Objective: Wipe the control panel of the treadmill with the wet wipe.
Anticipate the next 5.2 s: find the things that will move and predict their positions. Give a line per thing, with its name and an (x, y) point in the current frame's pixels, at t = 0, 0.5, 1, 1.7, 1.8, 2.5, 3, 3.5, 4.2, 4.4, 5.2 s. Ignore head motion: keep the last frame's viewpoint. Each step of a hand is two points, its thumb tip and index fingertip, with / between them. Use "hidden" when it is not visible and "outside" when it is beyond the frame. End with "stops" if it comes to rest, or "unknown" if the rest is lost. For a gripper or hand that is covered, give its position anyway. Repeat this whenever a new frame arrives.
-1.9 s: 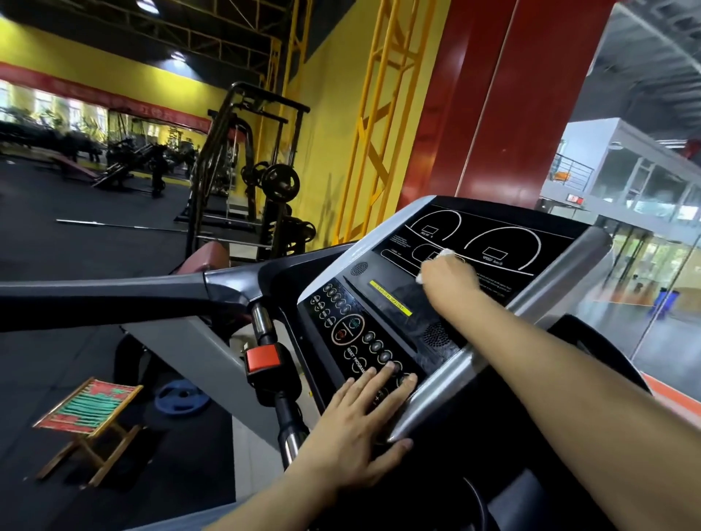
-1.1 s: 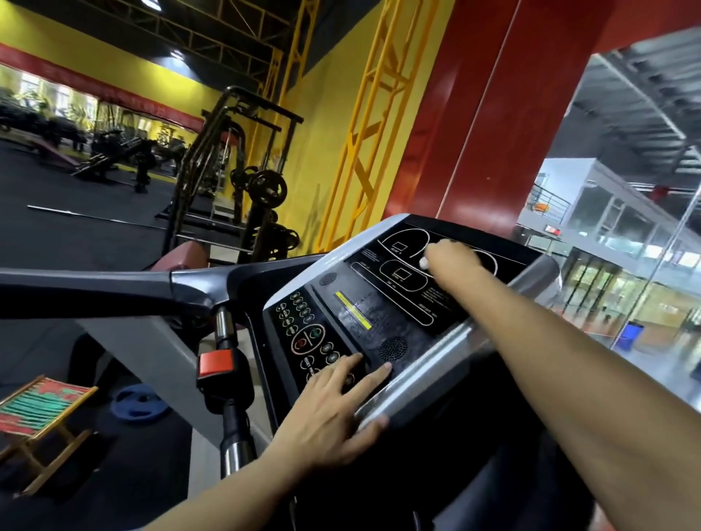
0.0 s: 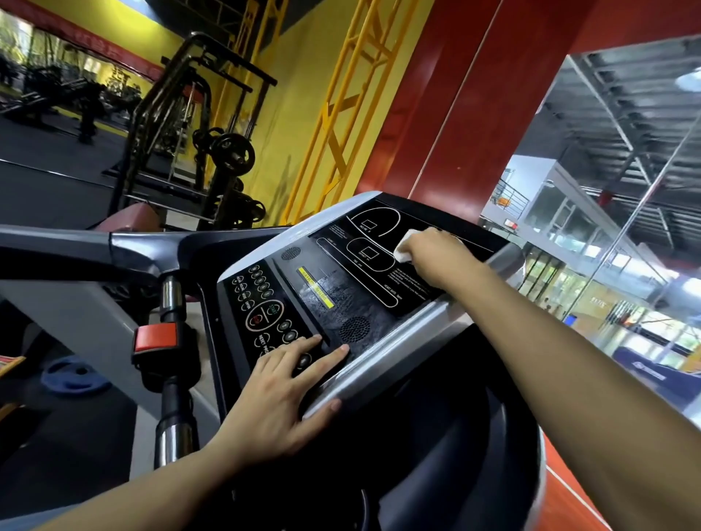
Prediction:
white wet wipe: (405, 245) (452, 256) (340, 347) (275, 318) (277, 308) (240, 335) (285, 320) (261, 360) (297, 383) (338, 353) (296, 314)
left hand: (337, 395)/(344, 343) (337, 395)/(344, 345) (280, 429)/(299, 375) (220, 428)/(246, 386) (218, 427)/(247, 384) (215, 421)/(239, 401) (210, 419)/(229, 419) (210, 419)/(226, 422) (229, 433)/(261, 403) (226, 439)/(270, 410) (243, 405)/(273, 383)
right hand: (424, 259)/(405, 260) (474, 266)/(450, 260) (346, 358)/(336, 357) (278, 341)/(270, 332) (276, 334)/(271, 316) (246, 357)/(240, 343) (287, 343)/(278, 332) (269, 391)/(254, 372) (286, 406)/(296, 400) (340, 372)/(341, 381) (313, 311)/(300, 306)

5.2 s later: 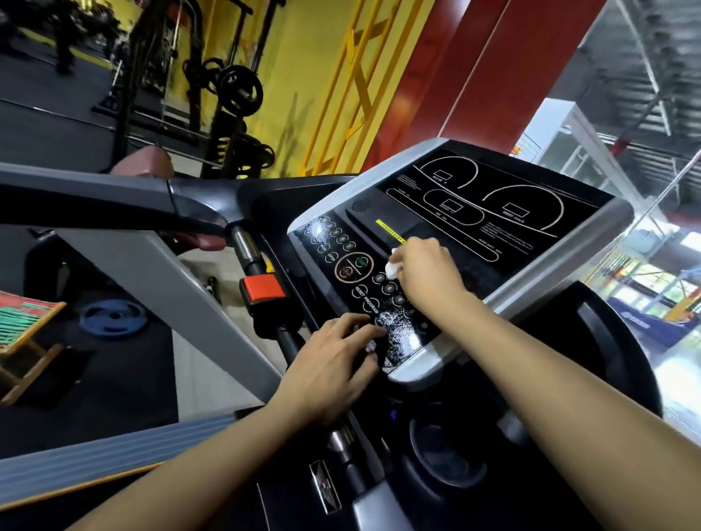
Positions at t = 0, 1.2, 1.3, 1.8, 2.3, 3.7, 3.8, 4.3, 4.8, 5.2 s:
white wet wipe: (393, 267) (376, 252) (374, 250) (441, 294) (405, 354) (587, 219) (546, 259) (639, 223) (589, 299) (578, 320)
left hand: (374, 353)/(385, 332) (365, 354)/(387, 325) (364, 354)/(385, 325) (364, 355)/(387, 328) (356, 355)/(371, 328) (488, 339)/(499, 299) (489, 342)/(503, 301) (489, 340)/(500, 301) (439, 379)/(473, 327) (400, 406)/(442, 353)
right hand: (414, 265)/(396, 260) (391, 244)/(384, 239) (389, 243)/(381, 238) (458, 294)/(433, 287) (412, 363)/(402, 356) (602, 226)/(586, 233) (564, 262)/(545, 264) (631, 254)/(623, 221) (607, 311)/(575, 296) (593, 346)/(577, 341)

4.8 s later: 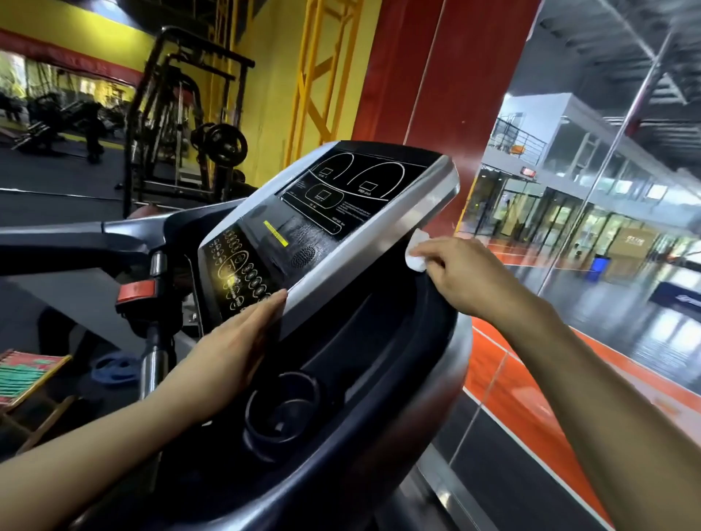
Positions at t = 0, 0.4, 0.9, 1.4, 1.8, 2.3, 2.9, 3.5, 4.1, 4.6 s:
white wet wipe: (417, 251) (403, 271) (375, 308) (373, 306) (316, 348) (392, 288) (340, 406) (372, 357) (217, 443) (202, 340)
left hand: (265, 344)/(286, 289) (226, 373)/(257, 317) (221, 378)/(250, 384) (216, 379)/(244, 397) (210, 382)/(237, 403) (210, 381)/(232, 404) (210, 381)/(236, 404) (204, 372)/(233, 391) (148, 388)/(185, 364) (151, 387)/(179, 349)
right hand: (431, 259)/(409, 251) (419, 293)/(407, 292) (371, 370)/(369, 329) (370, 352)/(361, 309) (331, 381)/(316, 373) (374, 324)/(384, 321) (342, 402)/(351, 392) (367, 386)/(371, 379) (195, 449)/(235, 450) (192, 359)/(196, 346)

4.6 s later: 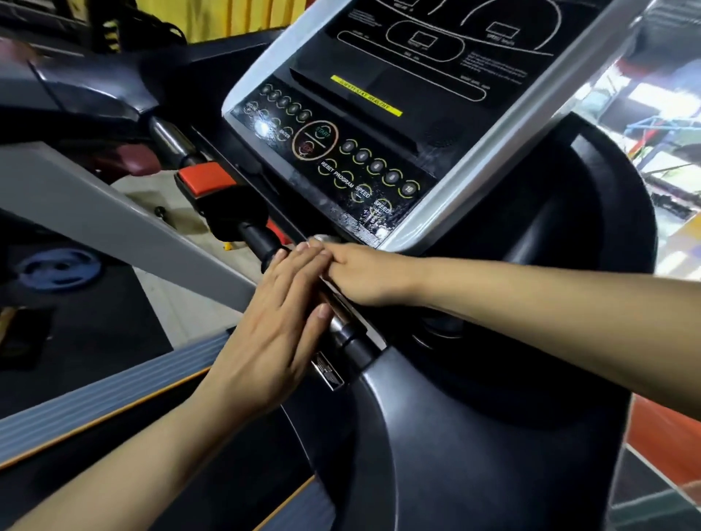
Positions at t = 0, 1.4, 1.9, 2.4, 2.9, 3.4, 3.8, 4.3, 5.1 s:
white wet wipe: (322, 241) (429, 317) (445, 274) (403, 305) (452, 265) (477, 356) (384, 313) (374, 297) (270, 193)
left hand: (328, 301)/(328, 254) (394, 300)/(375, 323) (396, 300)/(379, 319) (391, 299)/(372, 323) (391, 299)/(374, 321) (382, 297)/(378, 302) (309, 276)/(313, 253) (287, 271)/(288, 250) (199, 259)/(212, 215)
right hand: (326, 264)/(307, 248) (452, 321)/(448, 336) (434, 272)/(437, 269) (419, 318)/(404, 323) (479, 262)/(446, 263) (496, 337)/(462, 340) (396, 318)/(415, 343) (384, 295)/(365, 301) (273, 187)/(263, 169)

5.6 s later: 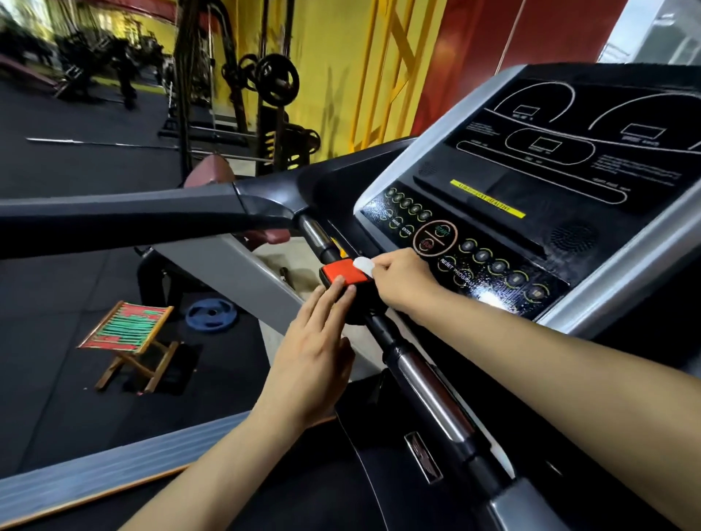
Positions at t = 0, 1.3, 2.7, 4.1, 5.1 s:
white wet wipe: (365, 266) (318, 284) (354, 302) (370, 264) (377, 312)
left hand: (341, 344)/(350, 287) (304, 355)/(317, 327) (316, 333)/(336, 275) (322, 338)/(337, 275) (331, 340)/(336, 275)
right hand: (376, 271)/(367, 284) (331, 327)/(327, 310) (364, 321)/(349, 320) (380, 266)/(384, 278) (393, 322)/(379, 328)

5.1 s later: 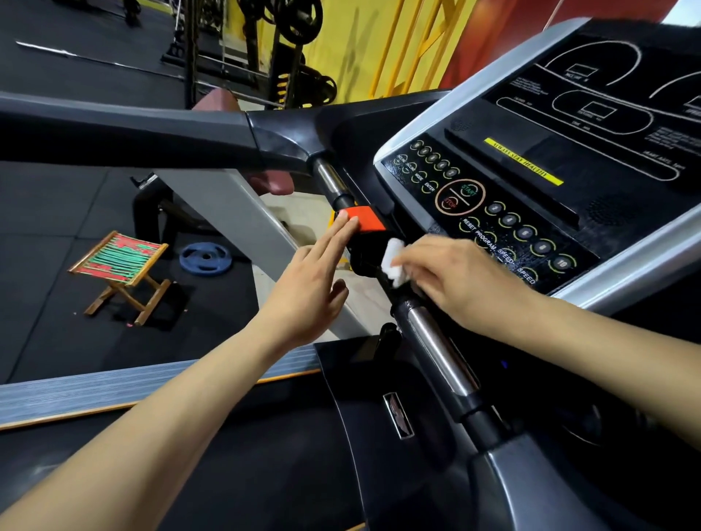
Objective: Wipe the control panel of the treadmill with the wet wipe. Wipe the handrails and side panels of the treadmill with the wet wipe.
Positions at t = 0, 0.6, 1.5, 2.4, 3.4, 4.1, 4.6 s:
white wet wipe: (394, 262) (429, 366) (424, 304) (479, 408) (599, 516) outside outside
left hand: (340, 286)/(354, 219) (360, 301)/(399, 281) (353, 307)/(405, 274) (387, 311)/(399, 296) outside outside outside
right hand: (410, 273)/(394, 278) (456, 386)/(437, 393) (414, 328)/(412, 296) (503, 436)/(483, 436) outside outside outside

